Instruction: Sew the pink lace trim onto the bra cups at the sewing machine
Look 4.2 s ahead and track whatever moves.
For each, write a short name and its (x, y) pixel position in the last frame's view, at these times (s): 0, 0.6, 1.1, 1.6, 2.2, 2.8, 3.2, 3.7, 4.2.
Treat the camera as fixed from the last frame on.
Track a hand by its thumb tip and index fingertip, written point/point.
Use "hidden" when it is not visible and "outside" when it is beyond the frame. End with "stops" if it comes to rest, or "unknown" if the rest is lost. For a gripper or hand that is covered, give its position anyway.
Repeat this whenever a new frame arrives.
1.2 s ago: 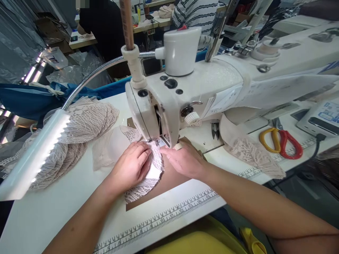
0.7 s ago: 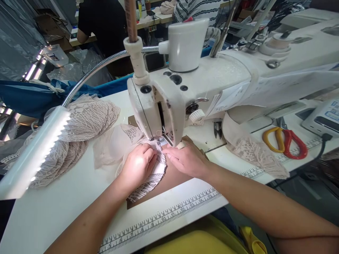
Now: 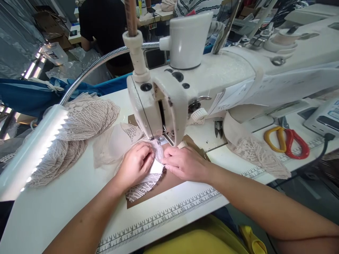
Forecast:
pink lace bra cup: (149, 173) (149, 174) (149, 172) (149, 169) (148, 165) (143, 157) (141, 152) (142, 153) (140, 145)
left hand: (153, 154)/(154, 157) (158, 162)/(162, 154) (156, 162)/(162, 153) (157, 159)/(160, 149) (155, 157)/(160, 150) (153, 156)/(154, 147) (152, 165)/(153, 155) (146, 153)/(141, 164) (155, 164)/(160, 154)
right hand: (167, 163)/(166, 166) (167, 160)/(164, 163) (170, 152)/(163, 153) (170, 150)/(164, 152) (170, 152)/(163, 153) (170, 152)/(161, 151) (169, 155)/(160, 154) (170, 156)/(162, 158) (173, 156)/(165, 158)

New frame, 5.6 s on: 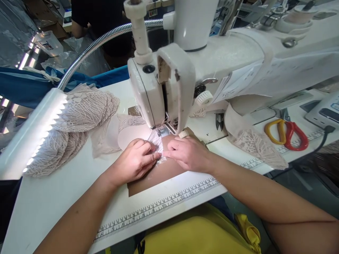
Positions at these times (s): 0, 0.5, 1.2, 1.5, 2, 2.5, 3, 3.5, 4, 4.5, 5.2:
pink lace bra cup: (140, 139) (137, 135) (136, 132) (135, 131) (134, 129) (141, 149) (142, 148) (142, 148) (141, 147) (136, 133) (139, 133)
left hand: (155, 160)/(163, 156) (157, 154)/(162, 147) (155, 149)/(162, 142) (154, 147)/(161, 141) (151, 144)/(157, 135) (153, 156)/(155, 148) (160, 154)/(162, 144) (160, 154)/(161, 141) (159, 153)/(161, 141) (148, 143)/(154, 136) (149, 142)/(146, 131)
right hand: (172, 152)/(165, 155) (172, 154)/(165, 156) (175, 147)/(167, 149) (173, 144)/(163, 142) (171, 143)/(163, 143) (173, 142)/(165, 142) (174, 143)/(166, 143) (170, 151)/(169, 153) (169, 156)/(173, 158) (166, 150)/(161, 146) (171, 145)/(165, 140)

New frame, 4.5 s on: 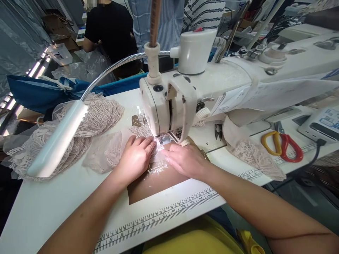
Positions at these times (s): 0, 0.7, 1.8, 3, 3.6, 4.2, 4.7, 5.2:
pink lace bra cup: (139, 140) (142, 140) (135, 158) (155, 186) (157, 191) (158, 205) (157, 203) (156, 206)
small black thread snips: (218, 131) (218, 131) (183, 147) (192, 150) (192, 152) (161, 164) (161, 162) (161, 170)
left hand: (151, 150)/(156, 144) (152, 149)/(149, 138) (140, 164)/(145, 161) (137, 169)/(138, 152) (147, 176)/(148, 166) (147, 184)/(150, 177) (151, 176)/(149, 178) (153, 178)/(146, 187)
right hand: (168, 157)/(162, 153) (172, 152)/(167, 148) (195, 151)/(194, 151) (201, 162)/(196, 162) (199, 158)/(188, 152) (155, 175)/(157, 174) (156, 168)/(151, 165) (155, 178)/(151, 175)

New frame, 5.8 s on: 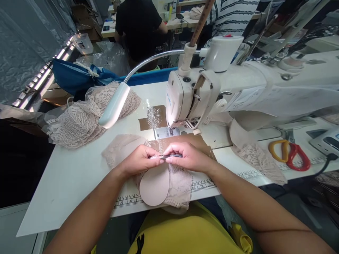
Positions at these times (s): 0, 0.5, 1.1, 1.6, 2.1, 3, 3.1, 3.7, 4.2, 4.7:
pink lace bra cup: (163, 183) (163, 184) (164, 184) (168, 186) (169, 187) (165, 187) (165, 186) (184, 183) (181, 180) (183, 180)
pink lace bra cup: (121, 149) (121, 149) (121, 149) (121, 149) (121, 149) (122, 155) (126, 154) (125, 179) (129, 187) (133, 185)
small black thread snips: (171, 155) (166, 150) (169, 150) (172, 155) (171, 150) (164, 175) (158, 186) (159, 146) (157, 144) (159, 152)
left hand: (165, 161)/(152, 167) (166, 161)/(159, 168) (149, 158)/(153, 153) (160, 172)/(160, 167) (163, 159)/(164, 161) (139, 145)/(138, 137) (138, 143)/(136, 134) (142, 148)/(142, 148) (153, 155)/(151, 160) (155, 156)/(151, 163)
right hand: (166, 160)/(164, 158) (164, 156)/(163, 154) (164, 158)/(162, 153) (167, 162)/(167, 162) (171, 153)/(164, 151) (164, 170)/(156, 166) (166, 176)/(162, 178) (151, 154)/(153, 151) (156, 147)/(153, 147) (155, 155)/(154, 154)

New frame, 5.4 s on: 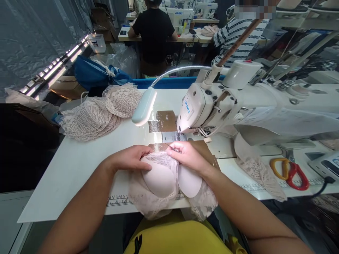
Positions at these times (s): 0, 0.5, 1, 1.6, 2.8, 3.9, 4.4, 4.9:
pink lace bra cup: (193, 185) (193, 189) (193, 189) (193, 189) (193, 189) (111, 139) (88, 119) hidden
pink lace bra cup: (156, 181) (154, 180) (154, 178) (155, 177) (155, 183) (101, 139) (87, 121) hidden
small black thread snips: (174, 148) (169, 151) (170, 143) (170, 152) (170, 152) (126, 131) (143, 140) (268, 171)
pink lace bra cup with mesh: (257, 167) (257, 167) (257, 167) (257, 167) (257, 167) (257, 167) (257, 167) (259, 158)
left hand: (155, 166)/(156, 163) (160, 159)/(162, 154) (163, 156)/(166, 155) (165, 155)/(165, 157) (167, 160)/(160, 164) (88, 136)/(91, 141) (108, 123)/(104, 109) unknown
right hand: (165, 153)/(169, 157) (162, 155)/(168, 160) (171, 147)/(165, 141) (167, 156)/(165, 154) (165, 155)/(163, 155) (137, 131)/(132, 132) (153, 139)/(141, 135) (259, 171)/(255, 169)

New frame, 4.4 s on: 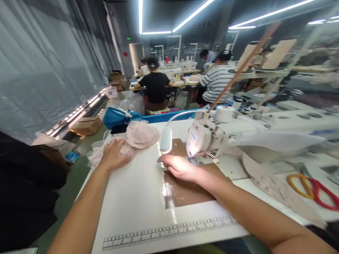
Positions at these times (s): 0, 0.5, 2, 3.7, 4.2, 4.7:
small black thread snips: (164, 164) (281, 187) (201, 212) (317, 221) stops
pink lace bra cup with mesh: (275, 190) (273, 176) (179, 247) hidden (236, 251) outside
pink lace bra cup with mesh: hidden (231, 149) (231, 149) (160, 192) (151, 179) (121, 189)
right hand: (168, 164)/(158, 162) (276, 189)/(272, 189) (196, 204)/(191, 213) (170, 212)/(159, 185) (232, 251)/(203, 221) (283, 230)/(261, 224)

